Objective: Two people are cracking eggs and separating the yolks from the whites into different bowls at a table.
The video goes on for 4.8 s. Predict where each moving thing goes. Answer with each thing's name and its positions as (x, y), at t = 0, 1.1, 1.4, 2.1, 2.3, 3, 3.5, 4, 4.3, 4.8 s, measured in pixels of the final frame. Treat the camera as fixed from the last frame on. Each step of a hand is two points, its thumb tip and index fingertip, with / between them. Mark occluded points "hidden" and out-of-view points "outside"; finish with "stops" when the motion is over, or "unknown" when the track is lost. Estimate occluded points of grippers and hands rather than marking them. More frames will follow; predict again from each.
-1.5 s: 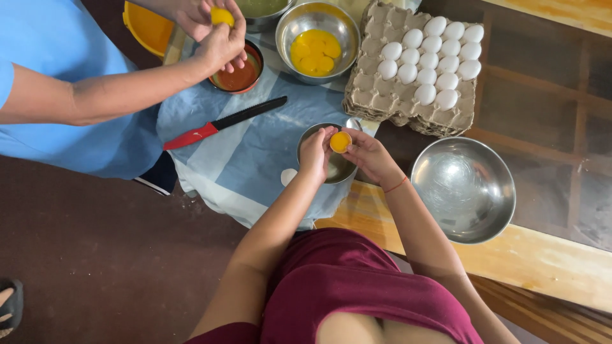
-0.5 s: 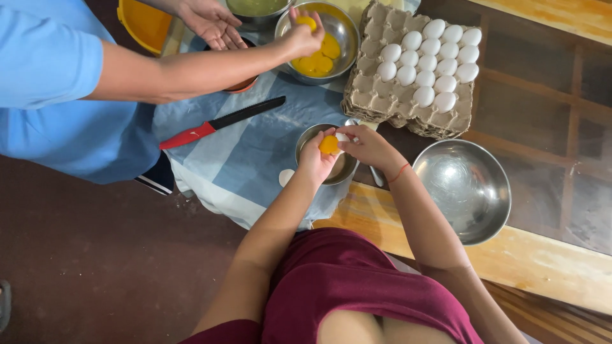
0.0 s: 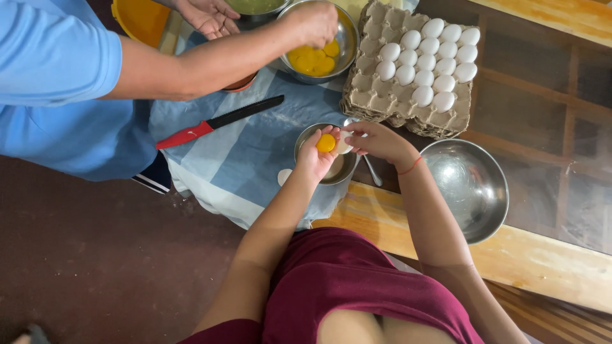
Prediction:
egg yolk: (326, 143) (320, 143) (319, 142) (316, 143) (316, 140) (314, 131) (315, 134) (312, 134) (311, 134) (327, 139)
white eggshell half: (344, 142) (354, 142) (354, 142) (346, 172) (331, 185) hidden hidden hidden (273, 183) (277, 178)
left hand: (319, 129)/(329, 126) (314, 129)/(323, 127) (312, 129)/(322, 127) (310, 129)/(321, 126) (310, 126)/(322, 124) (309, 116)/(322, 116) (310, 119)/(323, 119) (308, 119)/(320, 119) (307, 119)/(319, 119) (323, 123)/(334, 125)
right hand: (346, 138)/(346, 129) (349, 143)/(350, 131) (350, 144)/(351, 127) (343, 175)/(343, 155) (329, 192)/(333, 173) (287, 193)/(295, 184) (291, 194)/(293, 184) (291, 195)/(288, 181) (295, 190)/(291, 184) (350, 132)/(342, 125)

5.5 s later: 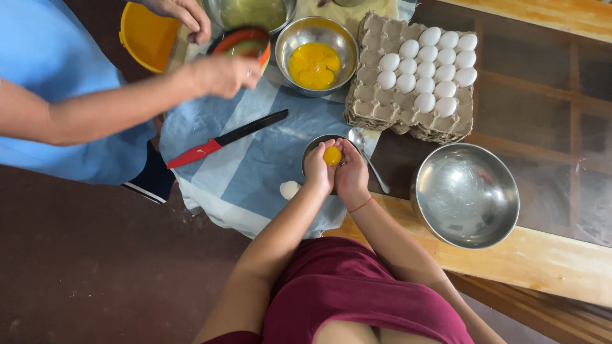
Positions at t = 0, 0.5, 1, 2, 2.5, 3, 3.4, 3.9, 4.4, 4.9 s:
egg yolk: (333, 156) (338, 159) (348, 161) (343, 160) (335, 165) (332, 162) (325, 165) (324, 169) (325, 168) (319, 163)
left hand: (326, 140)/(336, 139) (325, 144)/(334, 139) (311, 136)/(321, 131) (322, 148)/(332, 140) (323, 149)/(334, 143) (322, 149)/(333, 144) (320, 148)/(330, 145) (319, 150)/(330, 148) (318, 149)/(329, 146) (314, 147)/(325, 145)
right hand: (352, 145)/(343, 138) (353, 146)/(343, 140) (357, 148)/(344, 141) (360, 148)/(350, 141) (365, 149)/(354, 140) (370, 145)/(359, 134) (372, 144)/(360, 134) (348, 159)/(337, 146) (336, 160)/(330, 158) (336, 151)/(339, 152)

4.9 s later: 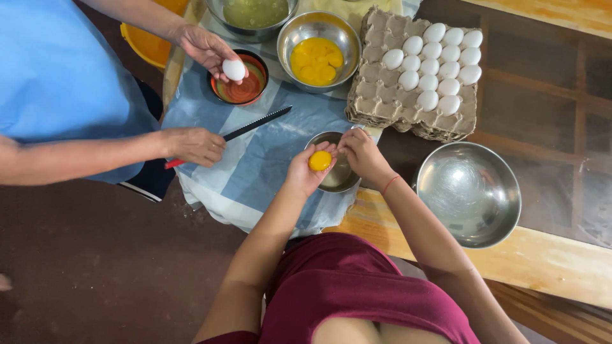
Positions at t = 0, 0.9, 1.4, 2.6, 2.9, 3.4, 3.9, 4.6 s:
egg yolk: (320, 161) (325, 164) (324, 162) (322, 162) (323, 162) (325, 160) (334, 160) (345, 167)
right hand: (338, 149)/(341, 149) (336, 152)/(335, 145) (341, 151)/(336, 142) (349, 154)/(342, 148) (355, 152)/(347, 147) (353, 140)/(346, 137) (356, 153)/(344, 145) (355, 152)/(344, 148)

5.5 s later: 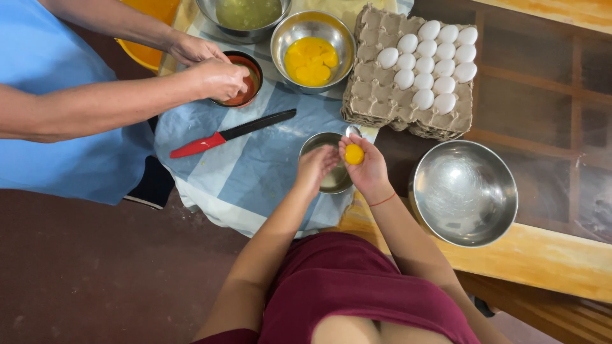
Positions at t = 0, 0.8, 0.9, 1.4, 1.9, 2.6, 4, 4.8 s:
egg yolk: (354, 154) (356, 154) (359, 151) (353, 151) (351, 151) (319, 69) hidden hidden
metal spoon: (364, 157) (364, 157) (364, 157) (364, 157) (364, 157) (364, 157) hidden (372, 173)
left hand: (328, 147)/(334, 147) (331, 158)/(334, 159) (333, 159)/(334, 159) (331, 168)/(335, 159) (327, 167)/(331, 154) (342, 170)/(347, 161) (373, 128)/(375, 124) (425, 93)/(427, 93)
right hand: (363, 137)/(351, 134) (367, 138)/(356, 133) (369, 135)/(356, 130) (362, 134)/(350, 131) (358, 137)/(346, 132) (313, 52)/(305, 59) (363, 162)/(363, 161) (366, 174)/(364, 174)

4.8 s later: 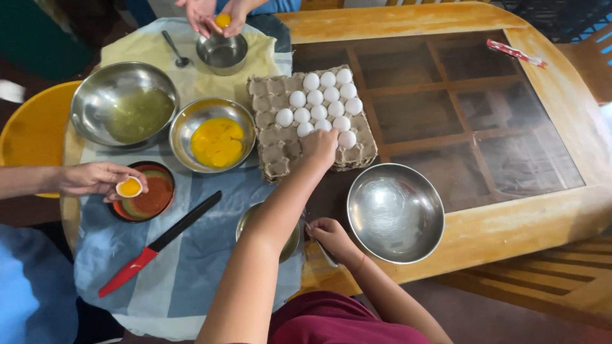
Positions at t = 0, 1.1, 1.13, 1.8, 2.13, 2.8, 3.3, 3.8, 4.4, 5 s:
metal spoon: (312, 232) (320, 236) (321, 237) (317, 221) (296, 221) (294, 225) (291, 229) (289, 219) (293, 212) (277, 235)
white egg: (327, 139) (331, 141) (332, 141) (267, 216) (268, 229) (268, 222) (269, 224) (271, 224) (266, 225) (256, 234)
left hand: (330, 141)/(332, 139) (333, 151)/(334, 136) (334, 151)/(333, 136) (268, 213)/(264, 203) (266, 230)/(265, 216) (266, 221)/(265, 214) (269, 224)/(267, 213) (269, 226)/(267, 212) (264, 229)/(263, 211) (257, 237)/(254, 219)
right hand: (308, 232)/(307, 232) (320, 238)/(319, 237) (321, 238)/(319, 237) (320, 230)/(313, 220) (313, 237)/(301, 234) (310, 240)/(303, 227) (300, 243)/(290, 229) (304, 240)/(296, 223) (307, 234)/(299, 216) (299, 250)/(287, 237)

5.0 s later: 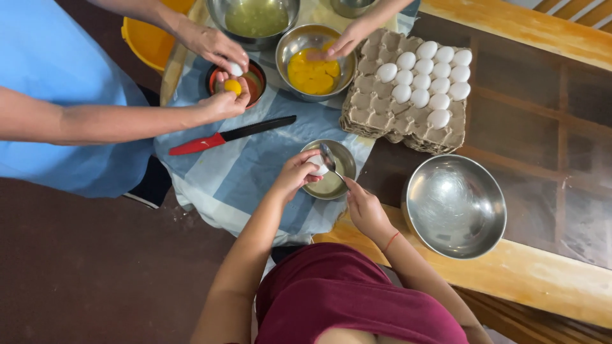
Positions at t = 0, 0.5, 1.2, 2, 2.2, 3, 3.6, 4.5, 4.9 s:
metal spoon: (338, 173) (331, 178) (317, 181) (365, 161) (361, 162) (358, 163) (350, 151) stops
white egg: (318, 165) (307, 174) (299, 176) (305, 176) (309, 175) (323, 172) (327, 167) stops
left hand: (318, 167)/(320, 152) (309, 176)/(310, 158) (301, 176)/(297, 160) (305, 171)/(306, 162) (310, 170)/(310, 160) (328, 169)/(322, 160) (332, 170)/(326, 156) stops
right hand: (351, 196)/(345, 180) (343, 200)/(336, 184) (331, 200)/(323, 184) (371, 176)/(369, 165) (366, 172)/(364, 163) (361, 178)/(361, 168) (331, 177)/(328, 160) stops

